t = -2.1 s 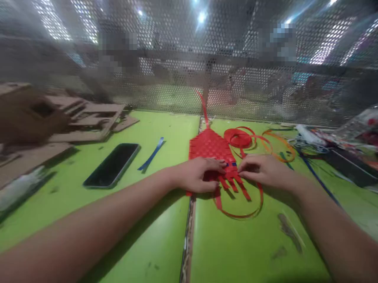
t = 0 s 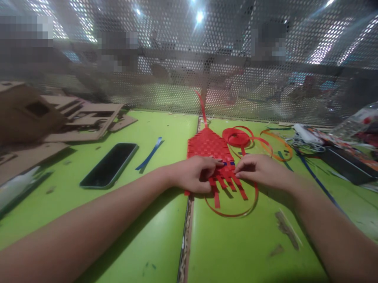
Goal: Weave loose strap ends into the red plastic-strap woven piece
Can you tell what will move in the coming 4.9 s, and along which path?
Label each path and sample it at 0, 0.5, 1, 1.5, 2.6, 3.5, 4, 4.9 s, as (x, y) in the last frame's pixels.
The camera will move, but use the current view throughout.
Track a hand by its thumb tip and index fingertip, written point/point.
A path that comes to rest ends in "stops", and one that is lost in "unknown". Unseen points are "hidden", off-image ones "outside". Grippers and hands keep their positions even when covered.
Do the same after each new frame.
long coiled red strap: (243, 153) (243, 153) (240, 156) (240, 158) (242, 156) (236, 154) (240, 154) (238, 156)
left hand: (207, 188)/(203, 181) (201, 186)/(201, 188) (207, 191)/(207, 194) (211, 192)/(213, 192) (207, 185)/(207, 182) (202, 187)/(206, 188) stops

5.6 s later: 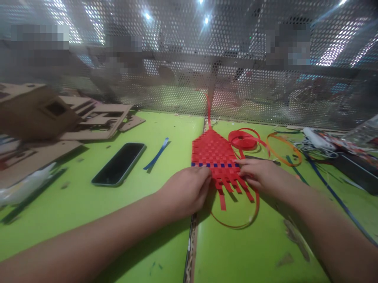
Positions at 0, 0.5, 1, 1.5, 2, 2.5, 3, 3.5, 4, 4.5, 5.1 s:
left hand: (211, 179)/(211, 183) (195, 181)/(204, 165) (195, 177)/(207, 170) (197, 180)/(207, 170) (200, 177)/(211, 176) (203, 176)/(212, 173) (204, 180)/(215, 177) (213, 186)/(216, 181) (208, 186)/(210, 189) (208, 188)/(213, 187) (205, 188)/(216, 187)

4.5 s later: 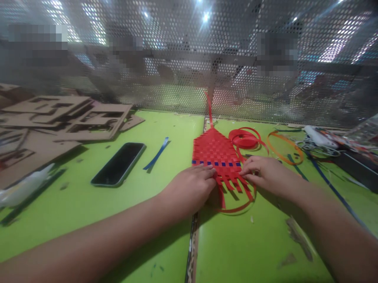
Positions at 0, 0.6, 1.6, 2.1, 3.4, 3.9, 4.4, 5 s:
left hand: (209, 187)/(214, 186) (206, 188)/(217, 186) (203, 194)/(220, 185) (204, 194)/(219, 186) (203, 195)/(218, 188) (207, 190)/(217, 191) (198, 170)/(203, 171) (210, 188)/(217, 186)
right hand: (246, 176)/(240, 179) (245, 174)/(240, 178) (246, 173)/(238, 169) (248, 177)/(245, 175) (249, 178)/(247, 184) (246, 177)/(248, 186) (245, 177)/(251, 187) (245, 177)/(252, 188)

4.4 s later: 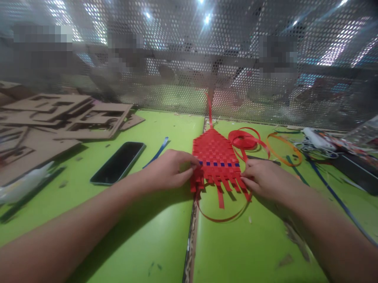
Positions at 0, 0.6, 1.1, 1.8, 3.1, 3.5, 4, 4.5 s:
long coiled red strap: (245, 157) (246, 157) (246, 158) (242, 162) (240, 162) (238, 158) stops
slim metal craft knife: (263, 160) (263, 160) (263, 160) (262, 160) hidden (262, 160) (252, 162) (251, 162)
left hand: (197, 170)/(203, 171) (209, 188)/(216, 186) (208, 190)/(214, 193) (208, 190)/(216, 193) (208, 188)/(215, 189) (211, 187)/(214, 189) (212, 187)/(212, 190) (212, 185)/(213, 185)
right hand: (244, 178)/(249, 188) (244, 177)/(251, 188) (247, 180)/(248, 188) (269, 157)/(269, 156) unknown

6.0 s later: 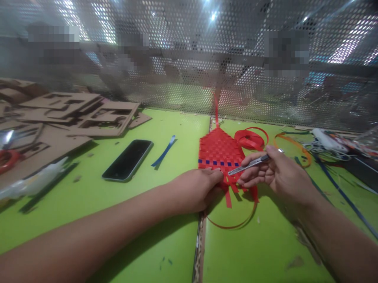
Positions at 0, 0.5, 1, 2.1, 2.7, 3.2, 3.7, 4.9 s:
long coiled red strap: (244, 156) (244, 156) (244, 155) (244, 156) (243, 159) (246, 162) stops
slim metal craft knife: (255, 163) (254, 162) (249, 170) (248, 183) (254, 195) (254, 198) (259, 194) (255, 199)
left hand: (222, 189)/(218, 191) (223, 191)/(219, 193) (225, 191)/(222, 190) (215, 198)/(223, 196) unknown
right hand: (266, 142)/(243, 164) (255, 151)/(243, 163) (238, 166)/(243, 183) (235, 182)/(233, 192) (232, 189)/(230, 195) (228, 188)/(235, 198) (232, 185)/(243, 198) (229, 193)/(235, 203)

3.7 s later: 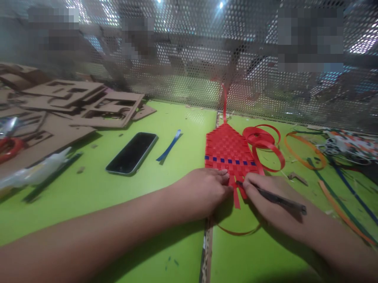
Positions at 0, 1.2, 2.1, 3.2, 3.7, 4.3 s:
slim metal craft knife: (270, 197) (266, 201) (262, 207) (265, 204) (266, 203) (267, 197)
right hand: (241, 185)/(252, 200) (237, 193)/(244, 204) (241, 194)/(238, 205) (245, 198)/(244, 209) (244, 196)/(247, 213) (241, 187)/(244, 202)

